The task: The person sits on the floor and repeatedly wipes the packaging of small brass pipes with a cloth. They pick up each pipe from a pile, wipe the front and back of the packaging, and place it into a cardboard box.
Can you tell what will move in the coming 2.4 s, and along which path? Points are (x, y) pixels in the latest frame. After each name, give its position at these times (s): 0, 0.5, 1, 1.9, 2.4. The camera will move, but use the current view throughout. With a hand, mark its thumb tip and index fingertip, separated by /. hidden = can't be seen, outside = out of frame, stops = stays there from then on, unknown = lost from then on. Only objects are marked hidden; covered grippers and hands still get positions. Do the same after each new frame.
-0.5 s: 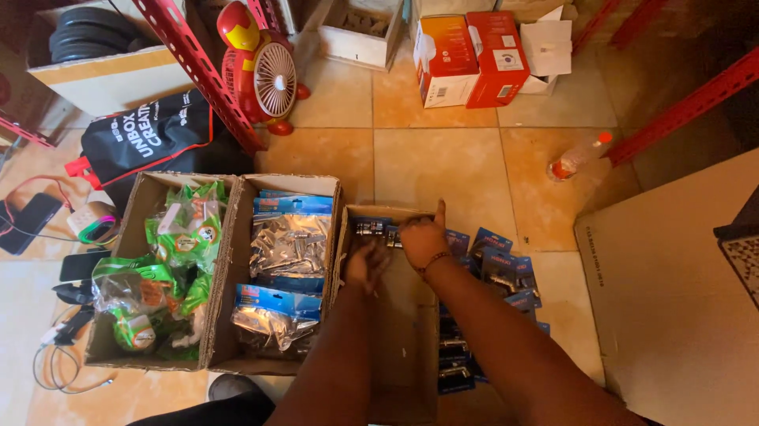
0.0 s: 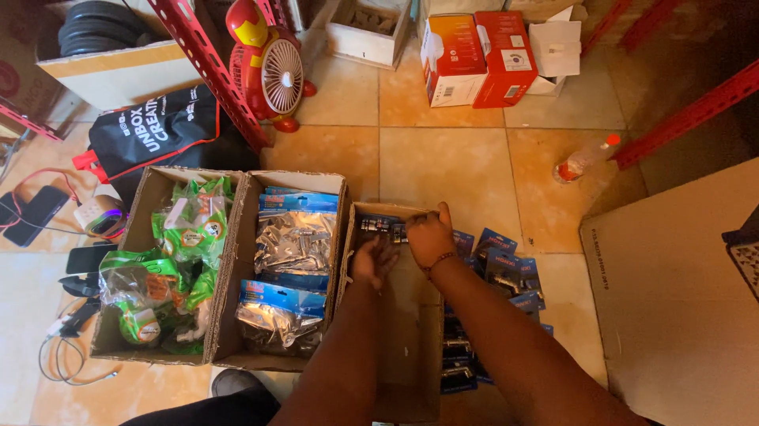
left hand: (377, 237)/(382, 235) (381, 233)/(388, 239) (393, 235)/(399, 236) (395, 240)/(401, 240) (370, 215)/(377, 219)
right hand: (418, 222)/(415, 222) (410, 221)/(408, 203) (419, 225)/(419, 211) (412, 224)/(411, 221) (390, 232)/(400, 231)

